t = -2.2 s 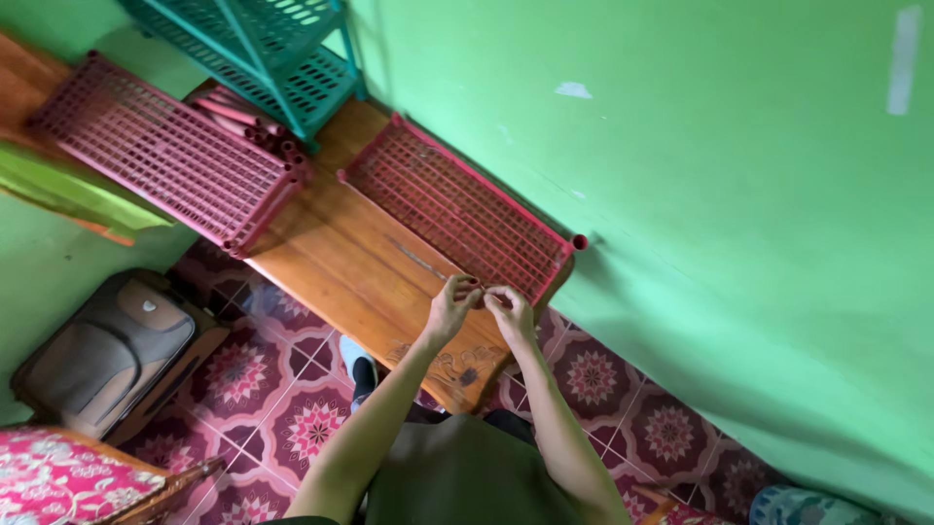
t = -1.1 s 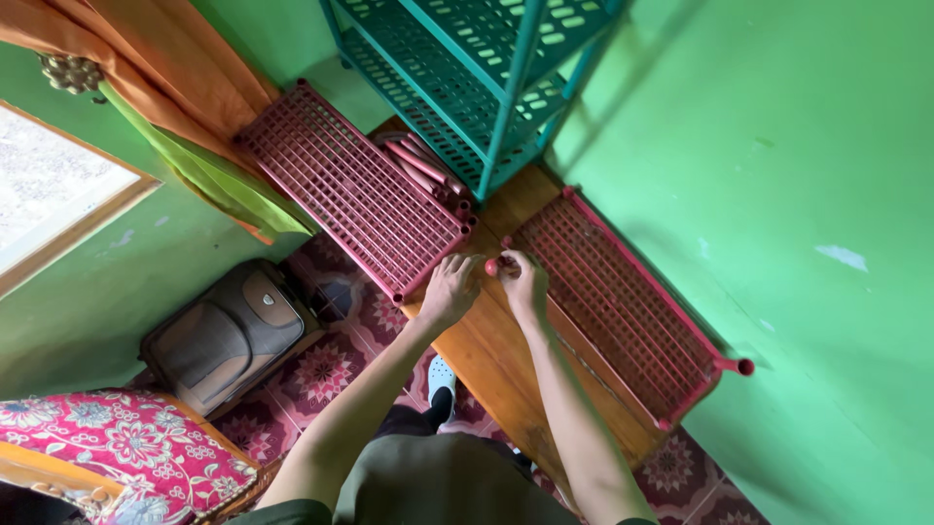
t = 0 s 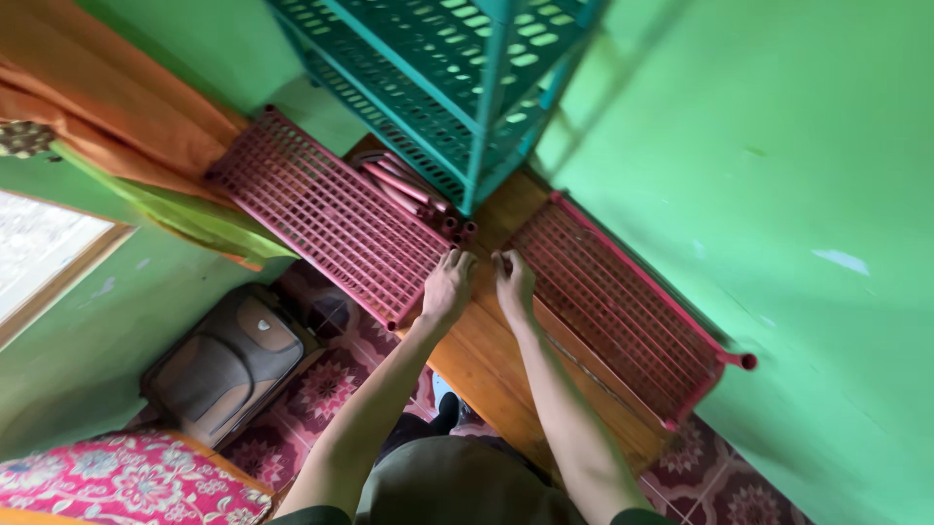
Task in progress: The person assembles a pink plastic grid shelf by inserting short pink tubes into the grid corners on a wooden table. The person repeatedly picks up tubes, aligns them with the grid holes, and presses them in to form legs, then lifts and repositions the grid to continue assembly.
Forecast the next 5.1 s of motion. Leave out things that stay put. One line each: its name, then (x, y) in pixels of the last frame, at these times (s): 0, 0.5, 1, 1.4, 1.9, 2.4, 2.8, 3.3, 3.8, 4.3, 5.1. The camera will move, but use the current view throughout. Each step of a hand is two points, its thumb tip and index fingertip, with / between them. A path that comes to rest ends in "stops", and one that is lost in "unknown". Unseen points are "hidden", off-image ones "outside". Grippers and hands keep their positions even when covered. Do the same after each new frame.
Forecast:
pink plastic grid shelf: (613, 306) (613, 306) (613, 306) (613, 306) (608, 320) (580, 318) (574, 331) (599, 318) stops
short pink tube: (738, 360) (738, 360) (738, 360) (723, 379) (722, 368) (721, 362) (702, 355) (633, 366) (544, 343) (491, 284) (494, 218)
left hand: (474, 266)/(473, 264) (577, 338)/(563, 335) (664, 403)/(673, 383) (720, 394)/(726, 367) (702, 374)/(716, 363) (715, 365)/(716, 353) (712, 357)/(694, 348) (618, 349)/(611, 352) (532, 345)/(536, 332) (480, 292)/(483, 267) (469, 241)/(480, 215)
right hand: (496, 255)/(499, 259) (603, 351)/(603, 361) (700, 407)/(701, 400) (684, 393)/(695, 381) (689, 383)/(697, 375) (683, 386)/(691, 376) (696, 393)/(695, 390) (651, 385)/(649, 370) (547, 352)/(556, 337) (499, 289)/(510, 273) (490, 221)/(496, 207)

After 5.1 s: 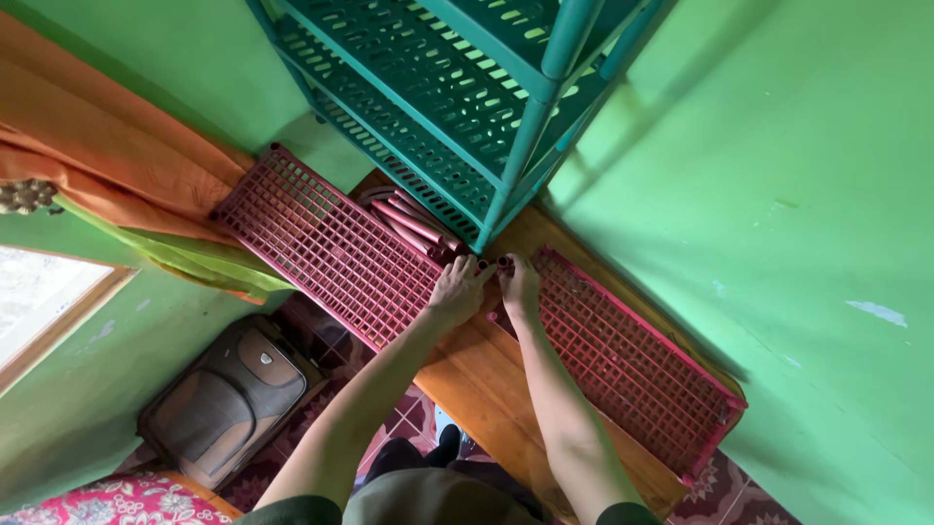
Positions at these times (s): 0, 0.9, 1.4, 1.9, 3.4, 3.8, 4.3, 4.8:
pink plastic grid shelf: (620, 362) (620, 362) (620, 362) (604, 381) (540, 464) (473, 416) (375, 336) (360, 267)
left hand: (480, 290)/(491, 263) (506, 310)/(506, 299) (505, 378)/(518, 349) (540, 383)/(567, 370) (485, 469)/(498, 465) (415, 454)/(436, 451) (302, 363)/(328, 358) (300, 303)/(301, 286)
right hand: (501, 268)/(507, 254) (524, 309)/(528, 309) (569, 415)/(577, 410) (598, 422)/(605, 420) outside/(620, 518) (569, 524)/outside (485, 449)/(483, 442) (444, 347)/(447, 355)

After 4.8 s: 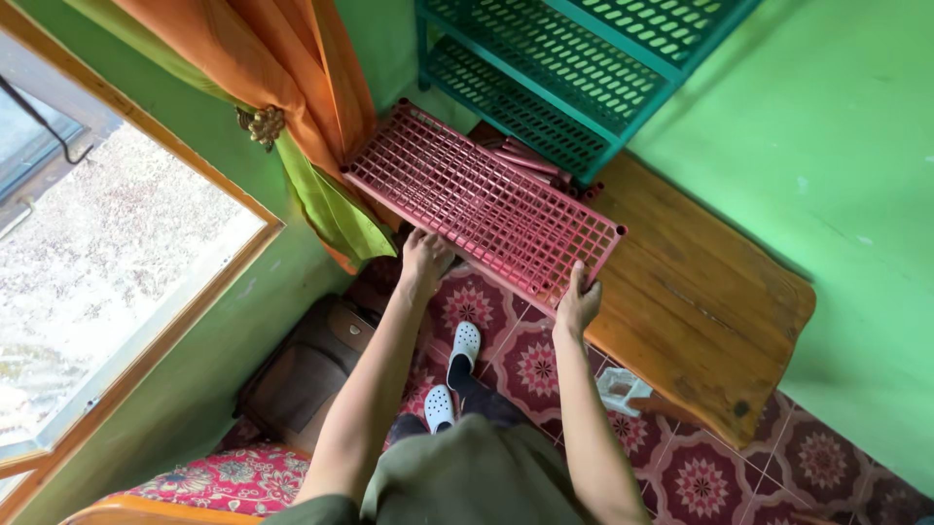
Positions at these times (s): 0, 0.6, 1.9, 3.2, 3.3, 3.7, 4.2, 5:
pink plastic grid shelf: (482, 204) (474, 187) (482, 187) (577, 277) (595, 301) (658, 343) (695, 353) (702, 314)
left hand: (432, 236)/(426, 224) (439, 208)/(411, 201) (393, 160)/(385, 159) (489, 255)/(497, 254) (507, 281)/(517, 281) (593, 317)/(601, 314) (663, 297)/(660, 299) (689, 242)/(679, 253)
right hand: (580, 262)/(575, 276) (557, 229)/(588, 239) (581, 224)/(566, 243) (626, 367)/(599, 356) (620, 375)/(602, 364) (687, 403)/(684, 406) (761, 389)/(751, 391) (787, 328)/(771, 350)

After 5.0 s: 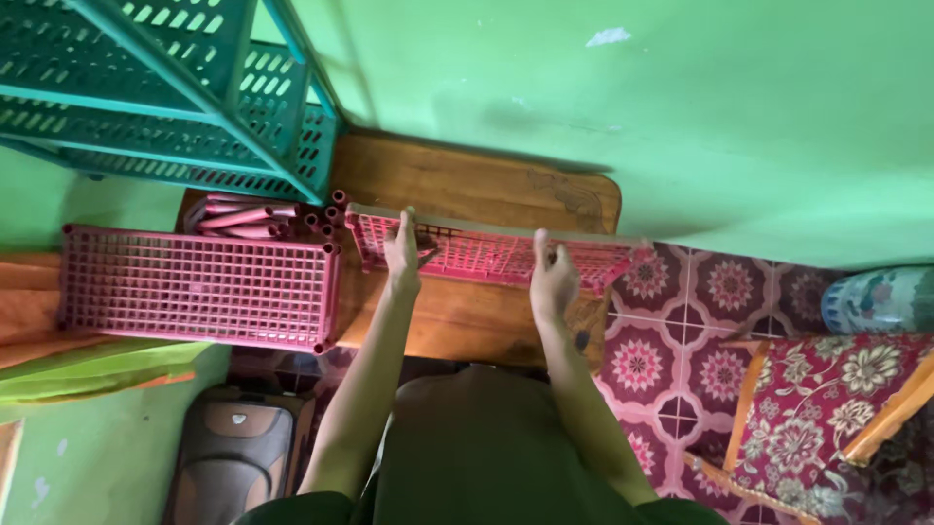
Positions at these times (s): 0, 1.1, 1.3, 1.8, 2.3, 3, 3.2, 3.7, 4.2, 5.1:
pink plastic grid shelf: (493, 251) (507, 247) (504, 247) (503, 214) (510, 210) stops
short pink tube: (328, 232) (328, 232) (328, 232) (328, 232) (328, 232) (328, 232) (333, 229) (357, 238) (405, 231) (401, 232)
left hand: (407, 212)/(416, 220) (460, 296)/(485, 270) (455, 297)/(483, 270) (460, 266)/(482, 237) (450, 286)/(449, 254) (336, 240)/(318, 218) (343, 239)/(328, 224) (352, 234)/(346, 231) (382, 230)/(379, 229) (384, 227)/(386, 224)
right hand: (539, 240)/(544, 264) (544, 217)/(542, 202) (531, 226)/(534, 209) (540, 270)/(536, 263) (539, 279)/(540, 263) (377, 251)/(372, 241) (376, 254)/(373, 245) (396, 257)/(398, 249) (396, 231)/(414, 214) (385, 238)/(391, 212)

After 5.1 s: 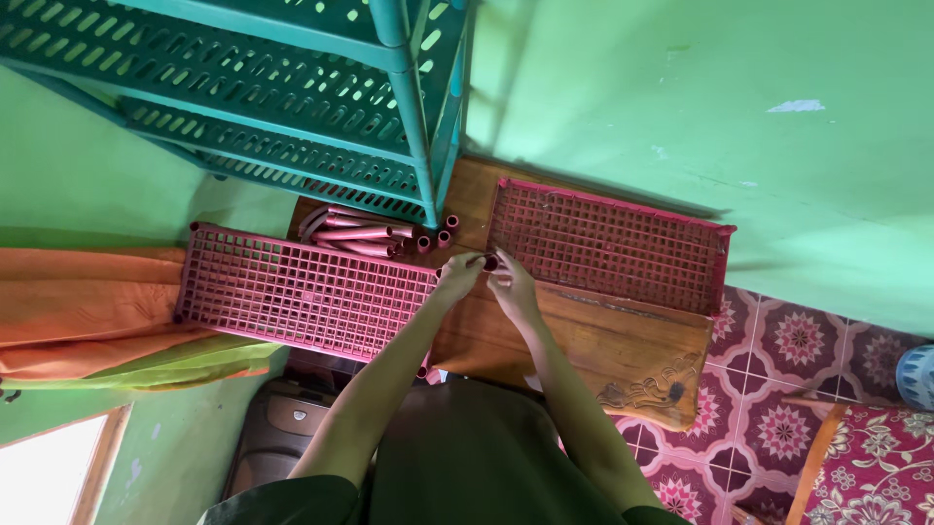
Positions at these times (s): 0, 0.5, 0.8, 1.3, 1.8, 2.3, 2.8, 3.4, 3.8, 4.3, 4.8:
short pink tube: (423, 244) (423, 244) (423, 244) (423, 244) (425, 247) (425, 245) (456, 268) (537, 273) (522, 206) (506, 190) (504, 190)
left hand: (482, 261)/(481, 256) (481, 264)/(480, 264) (480, 266)/(483, 266) (462, 263)/(459, 265) (427, 263)/(426, 247) (420, 267)/(426, 251) (451, 267)/(447, 265) (534, 275)/(520, 261) (518, 205)/(511, 198) (501, 184)/(498, 190) (498, 183)/(500, 195)
right hand: (490, 277)/(497, 250) (493, 262)/(491, 255) (490, 260)/(488, 253) (486, 266)/(494, 259) (448, 264)/(453, 260) (453, 267)/(457, 263) (488, 278)/(490, 263) (552, 268)/(544, 260) (534, 206)/(526, 198) (517, 188)/(510, 183) (514, 187)/(512, 186)

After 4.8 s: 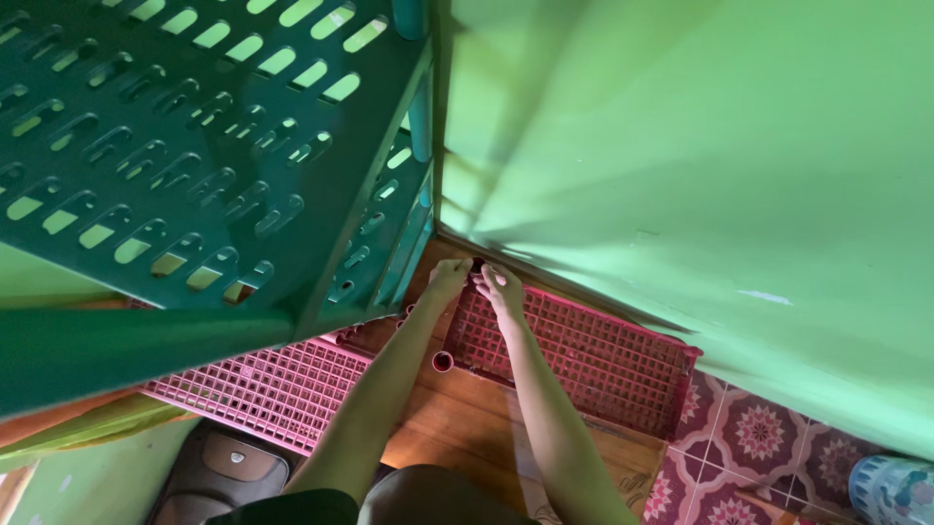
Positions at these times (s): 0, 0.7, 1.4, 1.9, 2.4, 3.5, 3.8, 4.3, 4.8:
short pink tube: (405, 325) (405, 325) (398, 322) (443, 349) (507, 394) (596, 482) (635, 478) (675, 444) (672, 438)
left hand: (470, 259)/(472, 269) (444, 300)/(444, 295) (401, 338)/(401, 330) (437, 350)/(432, 344) (493, 396)/(493, 392) (591, 491)/(591, 469) (632, 485)/(637, 470) (681, 456)/(677, 441) (670, 443)/(664, 434)
right hand: (485, 267)/(484, 263) (485, 287)/(482, 287) (437, 338)/(437, 330) (479, 351)/(477, 340) (523, 404)/(525, 390) (611, 502)/(611, 483) (657, 504)/(647, 482) (696, 454)/(682, 440) (696, 448)/(682, 439)

